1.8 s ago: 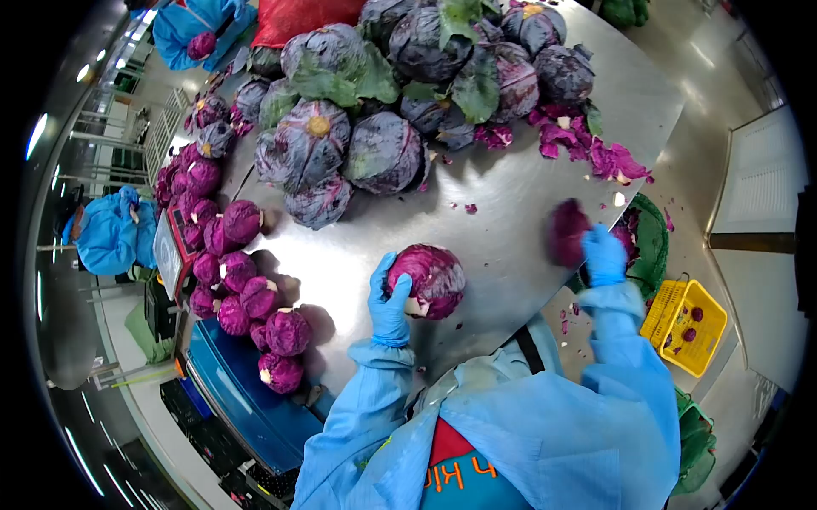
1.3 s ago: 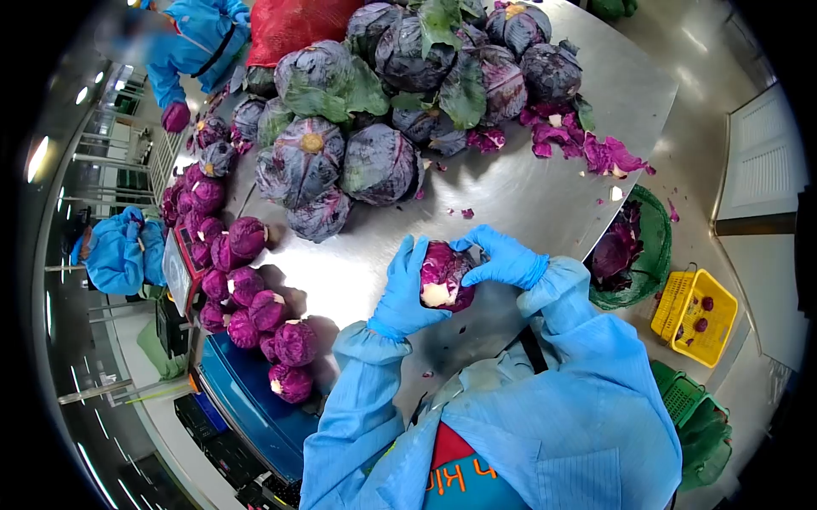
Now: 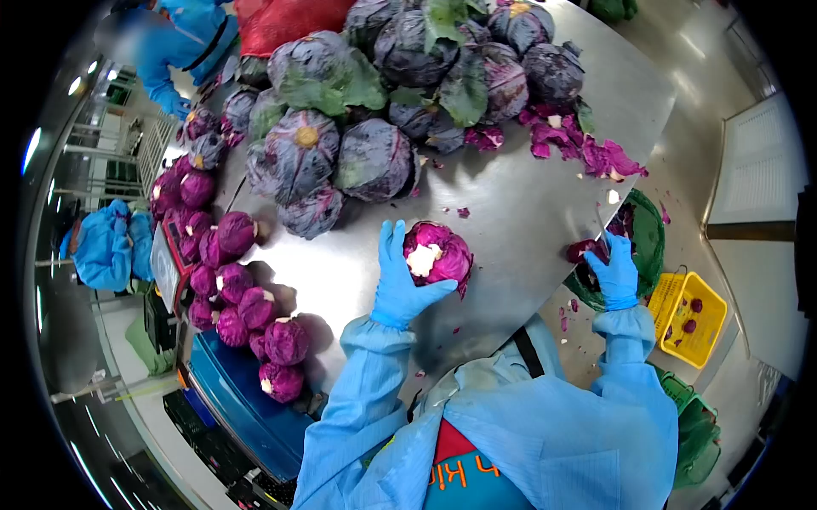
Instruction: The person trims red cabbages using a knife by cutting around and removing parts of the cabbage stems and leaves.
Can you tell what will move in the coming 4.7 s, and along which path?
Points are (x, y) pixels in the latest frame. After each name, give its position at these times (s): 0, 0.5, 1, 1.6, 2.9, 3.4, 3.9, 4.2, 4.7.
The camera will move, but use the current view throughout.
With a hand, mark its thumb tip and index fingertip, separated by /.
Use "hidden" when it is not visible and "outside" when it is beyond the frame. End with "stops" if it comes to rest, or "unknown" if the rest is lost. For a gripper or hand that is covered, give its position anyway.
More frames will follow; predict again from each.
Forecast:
peeled red cabbage: (437, 259) (462, 273) (450, 266) (445, 287) (472, 271) (477, 266) (452, 284) stops
curved knife with wooden handle: hidden (458, 239) (498, 264) (475, 230) (505, 251) hidden hidden hidden (483, 276)
left hand: (450, 284)/(402, 227) (468, 305)/(454, 233) (470, 272)/(414, 236) (435, 307)/(396, 257) (495, 297)/(443, 252) (497, 297)/(449, 242) (476, 318)/(417, 269) (476, 309)/(430, 261) (472, 307)/(430, 254)
right hand: (590, 252)/(600, 236) (468, 276)/(468, 258) (502, 280)/(505, 289) (468, 262)/(471, 249) (496, 267)/(507, 270) (490, 235)/(493, 223) (621, 224)/(625, 205) (473, 300)/(483, 277) (489, 284)/(494, 277)

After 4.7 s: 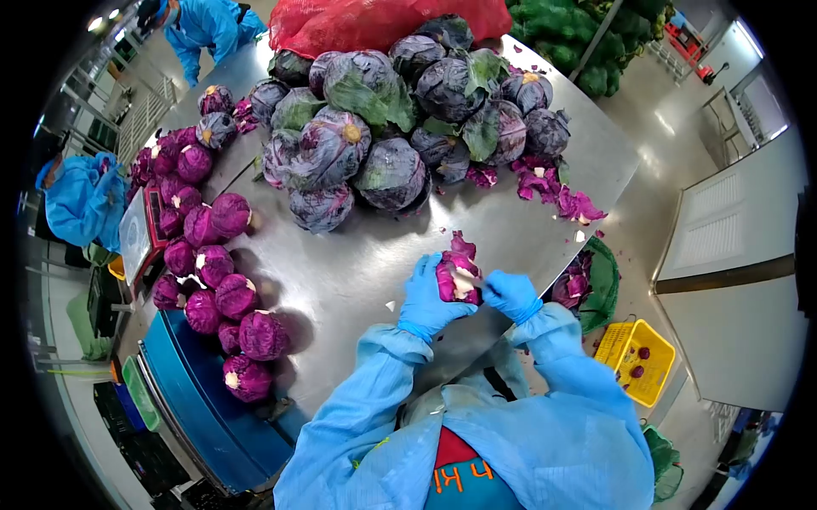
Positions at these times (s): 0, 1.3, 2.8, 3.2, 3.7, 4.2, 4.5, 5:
peeled red cabbage: (458, 280) (454, 296) (437, 279) (434, 284) (432, 287) stops
curved knife with wooden handle: (477, 283) hidden (468, 268) (464, 261) (458, 251) (461, 247) (441, 265) (467, 260)
left hand: (470, 306)/(438, 256) (468, 320)/(434, 271) (462, 292)/(405, 264) (449, 301)/(406, 259) (438, 306)/(406, 259) (440, 312)/(409, 260) (438, 310)/(413, 261) (442, 317)/(412, 261)
right hand: (482, 290)/(486, 285) (474, 281)/(478, 263) (455, 291)/(465, 275) (498, 265)/(506, 265) (444, 268)/(439, 252) (448, 271)/(444, 253) (451, 269)/(445, 254) (454, 278)/(451, 270)

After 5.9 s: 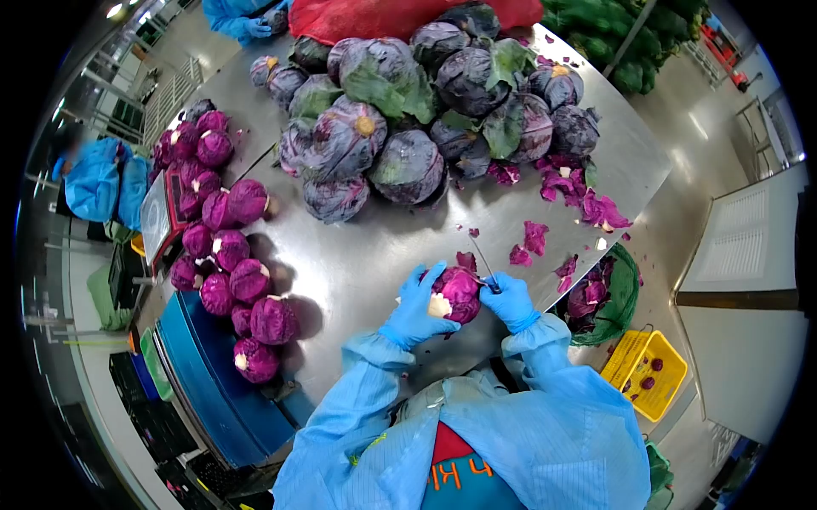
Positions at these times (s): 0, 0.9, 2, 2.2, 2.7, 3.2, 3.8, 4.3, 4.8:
peeled red cabbage: (453, 295) (442, 299) (464, 284) (462, 284) (465, 282) (470, 278) (473, 276) (474, 283) (462, 293)
curved knife with wooden handle: (489, 273) (481, 290) (487, 283) (479, 280) (471, 268) (478, 270) (496, 258) (475, 238) (595, 236)
rounded purple cabbage leaf: hidden hidden hidden hidden hidden hidden hidden (474, 259) (576, 244)
left hand: (456, 329)/(441, 264) (456, 309)/(414, 269) (477, 310)/(436, 249) (476, 312)/(430, 255) (478, 310)/(433, 255) (487, 306)/(439, 251) (490, 307)/(443, 254) (485, 312)/(459, 254) (477, 329)/(430, 271)
right hand: (481, 291)/(483, 287) (464, 298)/(467, 284) (494, 294)/(503, 300) (486, 290)/(499, 299) (476, 274)/(489, 291) (482, 271)/(492, 288) (486, 269)/(492, 261) (481, 262)/(485, 253) (584, 248)/(602, 229)

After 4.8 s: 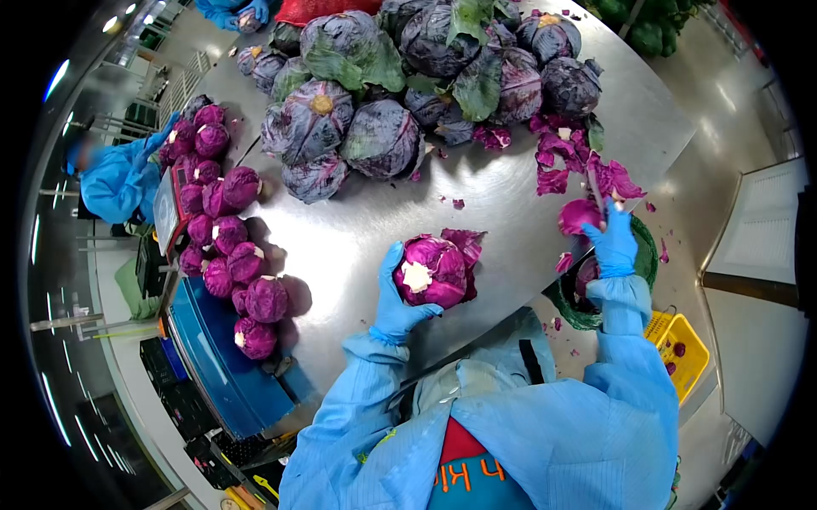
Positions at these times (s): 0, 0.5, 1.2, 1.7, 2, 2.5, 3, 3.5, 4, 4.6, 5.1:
peeled red cabbage: (430, 273) (440, 267) (446, 265) (435, 259) (441, 263) (445, 268) (441, 262) (431, 270) (419, 286) (422, 293) (420, 301)
curved knife with wooden handle: (600, 208) (460, 235) (453, 246) (471, 284) (477, 247) (475, 251) (563, 270) (482, 275) (513, 216) (466, 259) (484, 270)
left hand: (445, 314)/(398, 249) (452, 304)/(414, 234) (441, 301)/(438, 229) (432, 293)/(422, 221) (433, 300)/(426, 225) (447, 301)/(442, 228) (445, 296)/(429, 224) (444, 275)/(400, 246) (422, 306)/(402, 252) (416, 300)/(418, 291) (409, 307)/(408, 281)
right hand: (586, 222)/(608, 200) (455, 267)/(446, 236) (459, 276)/(470, 258) (469, 301)/(480, 291) (464, 267)/(466, 235) (465, 271)/(471, 254) (532, 275)/(534, 272) (450, 296)/(470, 266) (514, 239)/(520, 223) (450, 283)/(457, 270) (472, 294)/(471, 285)

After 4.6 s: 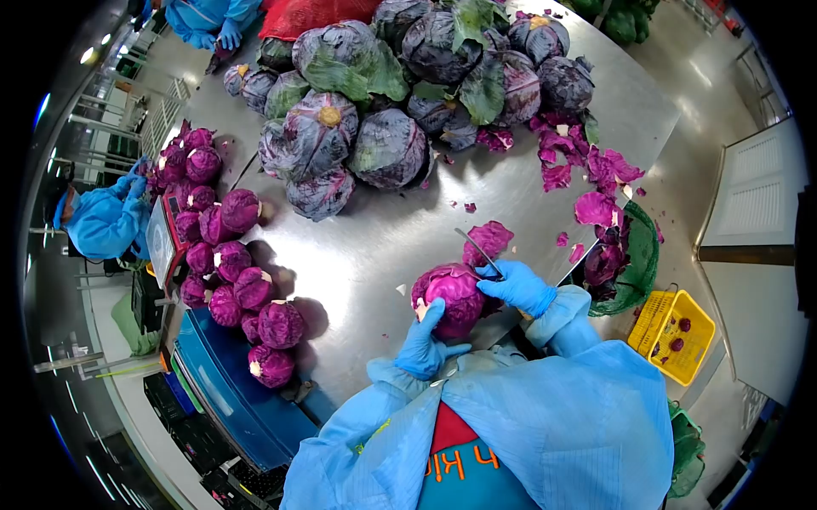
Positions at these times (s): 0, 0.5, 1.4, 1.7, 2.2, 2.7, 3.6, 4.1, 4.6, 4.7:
peeled red cabbage: (448, 300) (447, 307) (424, 290) (467, 275) (469, 267) (468, 264) (483, 260) (451, 268) (453, 262) (452, 262)
curved knife with wooden handle: (488, 260) (505, 270) (510, 236) (595, 248) (489, 273) (473, 256) (496, 223) (602, 238) (486, 248) (476, 241)
left hand: (447, 306)/(442, 298) (439, 315)/(431, 289) (428, 312)/(400, 265) (485, 299)/(430, 246) (482, 286)/(427, 235) (489, 283)/(442, 236) (502, 283)/(464, 222) (461, 298)/(428, 238) (459, 282)/(428, 224) (458, 281)/(429, 228)
right hand: (476, 286)/(478, 272) (496, 294)/(492, 285) (496, 219)/(499, 206) (599, 242)/(602, 232) (496, 284)/(508, 290) (481, 265)/(500, 278) (496, 245)/(505, 244) (594, 230)/(608, 219) (469, 265)/(463, 227) (469, 266)/(461, 228)

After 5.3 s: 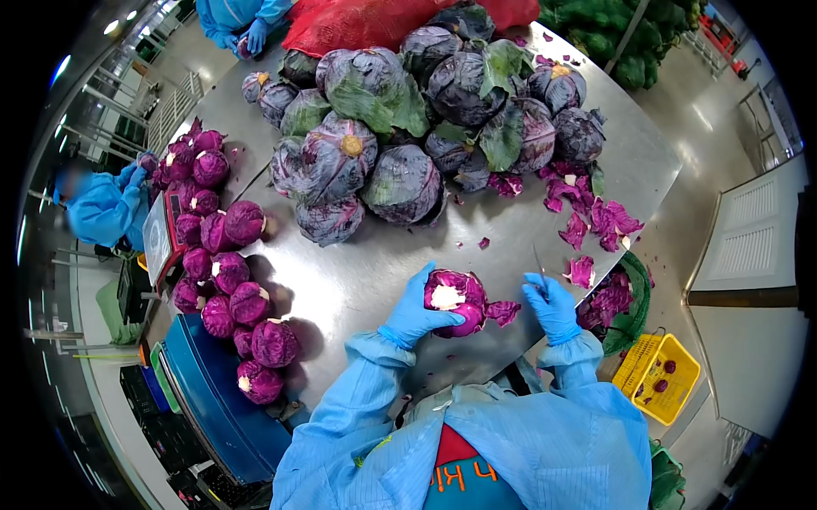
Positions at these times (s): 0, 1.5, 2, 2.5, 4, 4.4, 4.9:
peeled red cabbage: (454, 302) (458, 324) (462, 320) (434, 328) (412, 303) (329, 304) (450, 308)
curved knife with wooden handle: (543, 277) (530, 290) (501, 302) (563, 278) (584, 268) (397, 322) (603, 282)
large torn purple cabbage leaf: hidden (497, 292) (474, 275) (474, 275) (474, 275) (474, 275) (607, 241)
left hand: (462, 320)/(434, 267) (472, 352)/(442, 290) (474, 349)/(445, 287) (440, 364)/(414, 300) (384, 315)/(401, 291) (300, 333)/(308, 295) (457, 322)/(435, 287)
right hand: (521, 293)/(530, 275) (530, 293)/(533, 280) (478, 315)/(483, 309) (551, 275)/(559, 262) (574, 274)/(583, 257) (383, 327)/(378, 308) (601, 268)/(609, 255)

